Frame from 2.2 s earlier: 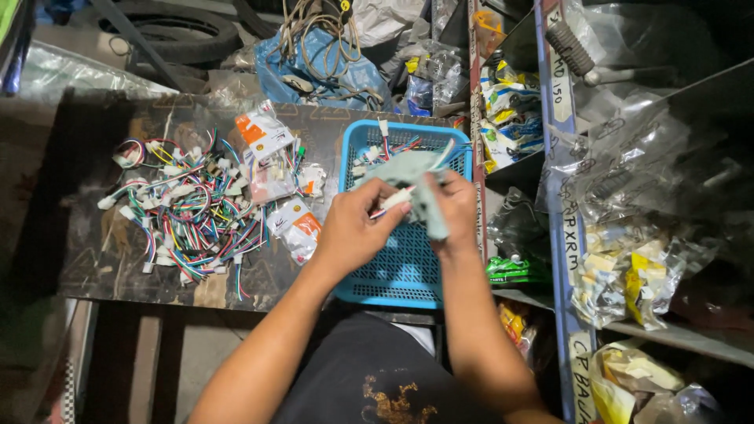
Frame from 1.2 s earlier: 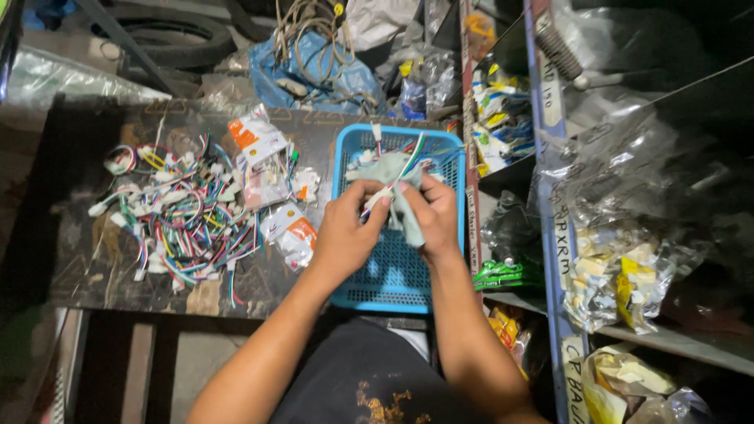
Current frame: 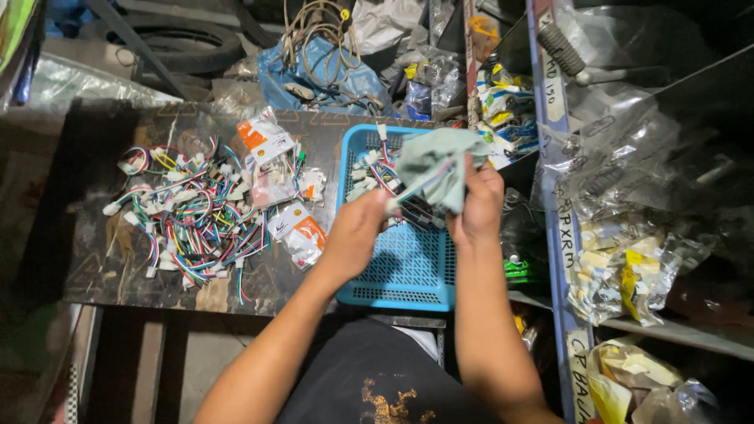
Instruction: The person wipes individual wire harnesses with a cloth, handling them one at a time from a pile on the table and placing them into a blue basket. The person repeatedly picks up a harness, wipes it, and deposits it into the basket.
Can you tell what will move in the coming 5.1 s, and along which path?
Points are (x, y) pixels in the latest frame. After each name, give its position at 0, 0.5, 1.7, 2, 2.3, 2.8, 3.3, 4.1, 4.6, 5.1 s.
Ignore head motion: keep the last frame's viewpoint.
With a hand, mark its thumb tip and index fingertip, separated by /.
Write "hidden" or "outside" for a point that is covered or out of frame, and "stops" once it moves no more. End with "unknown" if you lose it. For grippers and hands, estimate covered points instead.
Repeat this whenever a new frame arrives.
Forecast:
pale green cloth: (437, 164) (395, 195) (397, 162) (393, 179) (394, 169) (334, 163) (354, 154) (286, 193) (391, 184) (376, 202)
multicolored wire harness with white connector: (392, 206) (387, 189) (329, 161) (367, 186) (351, 192) (300, 183) (239, 192) (264, 183) (296, 178) (353, 198)
left hand: (384, 197)/(393, 220) (391, 198)/(385, 189) (330, 166)/(315, 163) (372, 193)/(352, 183) (370, 190)/(361, 177) (314, 186)/(305, 172) (226, 188)/(221, 179) (264, 182)/(252, 174) (304, 175)/(300, 170) (366, 203)/(352, 193)
right hand: (471, 155)/(463, 155) (396, 186)/(391, 173) (394, 198)/(394, 188) (387, 178)/(382, 173) (377, 180)/(373, 182) (328, 170)/(325, 173) (395, 152)/(386, 143) (296, 178)/(296, 178) (410, 165)/(396, 160) (390, 183)/(387, 192)

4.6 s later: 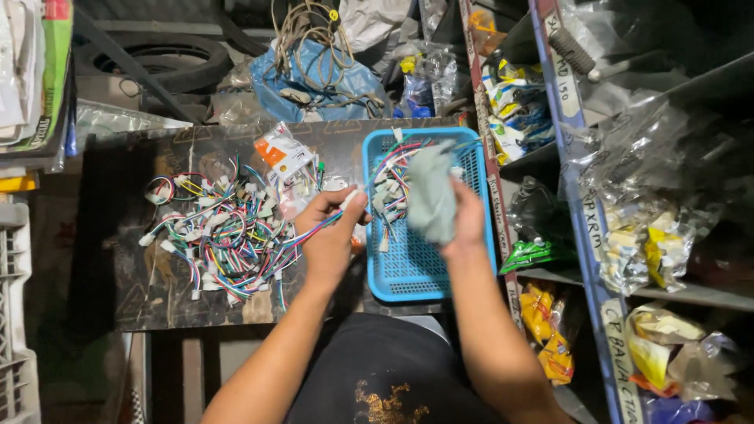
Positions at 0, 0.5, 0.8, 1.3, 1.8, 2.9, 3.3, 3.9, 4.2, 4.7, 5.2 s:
pale green cloth: (432, 192) (415, 209) (466, 172) (401, 194) (386, 221) (404, 245) (320, 252) (280, 261) (282, 252) (308, 235) (364, 260)
multicolored wire harness with white connector: (352, 199) (399, 209) (385, 209) (403, 218) (315, 198) hidden hidden hidden hidden hidden hidden
looped multicolored wire harness: hidden hidden hidden hidden hidden hidden hidden hidden hidden (260, 224) (341, 242)
left hand: (361, 196)/(353, 191) (419, 213)/(404, 206) (406, 210)/(393, 203) (420, 222)/(407, 213) (316, 196)/(318, 184) (391, 254)/(389, 249) (295, 258)/(302, 255) (221, 258)/(221, 251) (234, 251)/(229, 249) (254, 240)/(258, 231) (331, 219)/(332, 212)
right hand: (449, 173)/(434, 170) (427, 190)/(424, 198) (485, 152)/(465, 151) (427, 195)/(422, 202) (399, 206)/(391, 206) (399, 211)/(390, 212) (317, 235)/(313, 220) (279, 246)/(279, 234) (278, 236)/(277, 226) (320, 196)/(317, 195) (369, 224)/(362, 222)

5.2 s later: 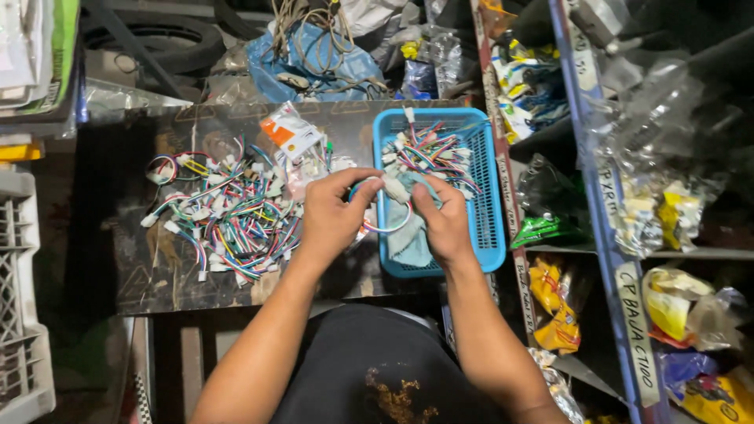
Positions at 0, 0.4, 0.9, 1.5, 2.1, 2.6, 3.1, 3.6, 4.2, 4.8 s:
pale green cloth: (408, 224) (469, 242) (490, 248) (484, 237) (473, 230) (467, 233) (473, 236) (479, 240) (490, 244) (486, 243)
looped multicolored wire harness: (388, 205) (445, 224) (461, 230) (453, 211) (445, 211) (447, 204) (448, 208) (451, 213) (460, 221) (462, 218)
left hand: (380, 182)/(381, 175) (435, 205)/(438, 201) (445, 209)/(448, 215) (430, 189)/(435, 181) (426, 194)/(437, 200) (433, 192)/(442, 164) (425, 201)/(446, 172) (442, 207)/(454, 186) (450, 213)/(460, 198) (456, 211)/(463, 199)
right hand: (415, 188)/(405, 188) (457, 216)/(458, 214) (474, 220)/(476, 220) (474, 198)/(468, 206) (470, 186)/(462, 194) (460, 190)/(454, 200) (458, 193)/(457, 198) (457, 200)/(462, 208) (463, 208)/(472, 217) (467, 200)/(471, 211)

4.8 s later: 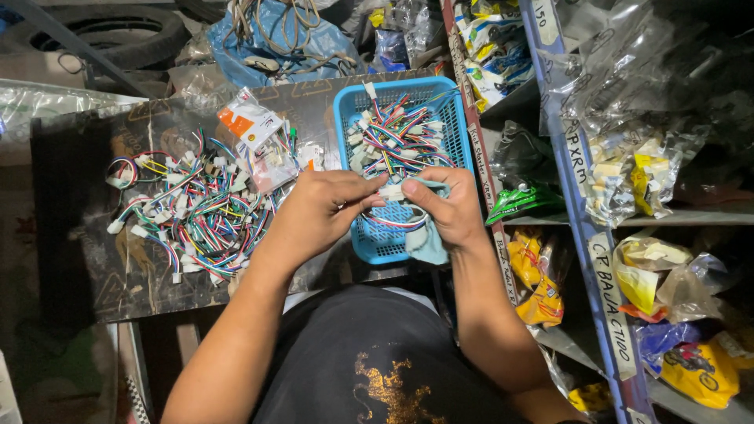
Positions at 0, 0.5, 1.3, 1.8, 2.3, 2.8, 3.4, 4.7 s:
pale green cloth: (425, 231) (437, 237) (461, 242) (475, 251) (428, 248) (341, 225) (304, 170) (362, 204)
looped multicolored wire harness: (394, 206) (403, 215) (436, 219) (452, 226) (396, 221) (302, 193) (259, 173) hidden
left hand: (380, 200)/(388, 186) (389, 210)/(400, 196) (425, 212)/(432, 209) (445, 218)/(446, 221) (377, 208)/(381, 207) (271, 175)/(241, 156) (250, 170)/(250, 141) (347, 208)/(346, 200)
right hand: (400, 185)/(407, 197) (407, 196)/(419, 206) (442, 193)/(444, 207) (454, 204)/(459, 218) (397, 201)/(412, 213) (326, 167)/(331, 184) (327, 152)/(335, 105) (351, 211)/(336, 182)

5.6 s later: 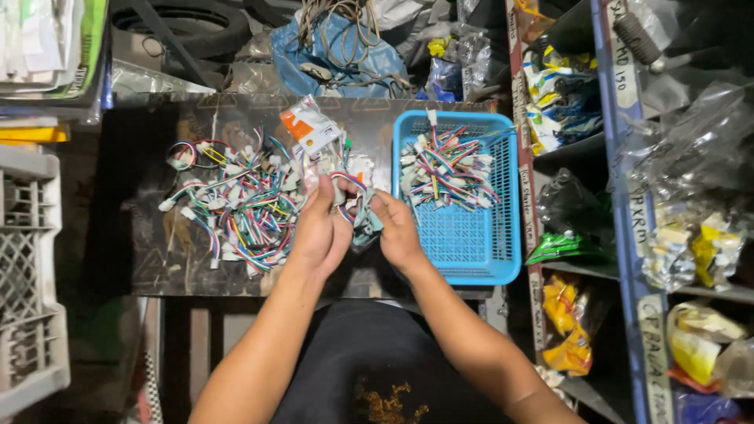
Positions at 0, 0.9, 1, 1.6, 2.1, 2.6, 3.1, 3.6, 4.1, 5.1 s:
pale green cloth: (366, 214) (395, 224) (405, 224) (430, 226) (420, 227) (374, 196) (354, 202) (429, 249) (450, 232) (289, 234)
looped multicolored wire harness: (346, 194) (369, 213) (380, 213) (403, 226) (402, 227) (357, 193) (342, 206) (418, 203) (479, 202) hidden
left hand: (320, 175)/(344, 184) (345, 180)/(332, 220) (361, 185)/(347, 225) (369, 202)/(371, 240) (386, 205)/(396, 231) (332, 183)/(350, 194) (322, 181)/(336, 198) (397, 193)/(410, 197) (425, 205)/(415, 184) (238, 233)/(248, 227)
right hand: (374, 196)/(358, 200) (396, 204)/(391, 221) (407, 204)/(401, 222) (432, 216)/(426, 215) (421, 211)/(413, 224) (374, 198)/(373, 186) (335, 209)/(348, 229) (420, 230)/(423, 231) (458, 205)/(452, 216) (280, 217)/(279, 183)

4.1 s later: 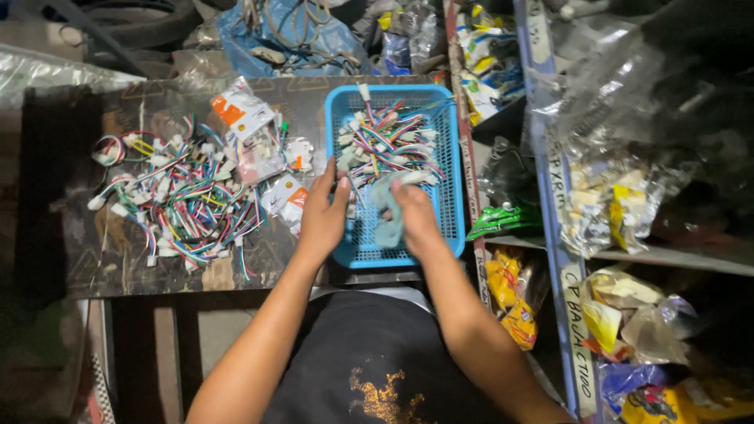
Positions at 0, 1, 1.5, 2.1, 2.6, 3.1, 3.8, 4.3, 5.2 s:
pale green cloth: (388, 212) (227, 227) (254, 222) (238, 232) (224, 227) (294, 199) (394, 197) (384, 223) (389, 203)
green and white wire harness: hidden hidden hidden hidden (164, 206) (263, 172) (390, 206) (379, 211) (377, 176)
left hand: (346, 184)/(338, 163) (158, 229)/(172, 222) (199, 207)/(191, 192) (209, 231)/(211, 223) (162, 225)/(169, 217) (236, 175)/(252, 166) (386, 199)/(387, 196) (375, 177)/(379, 171) (359, 154)/(360, 148)
right hand: (394, 183)/(389, 196) (215, 210)/(213, 174) (255, 210)/(242, 186) (222, 217)/(218, 176) (213, 215)/(222, 180) (297, 175)/(297, 146) (402, 178)/(395, 168) (367, 196)/(366, 199) (389, 179)/(385, 189)

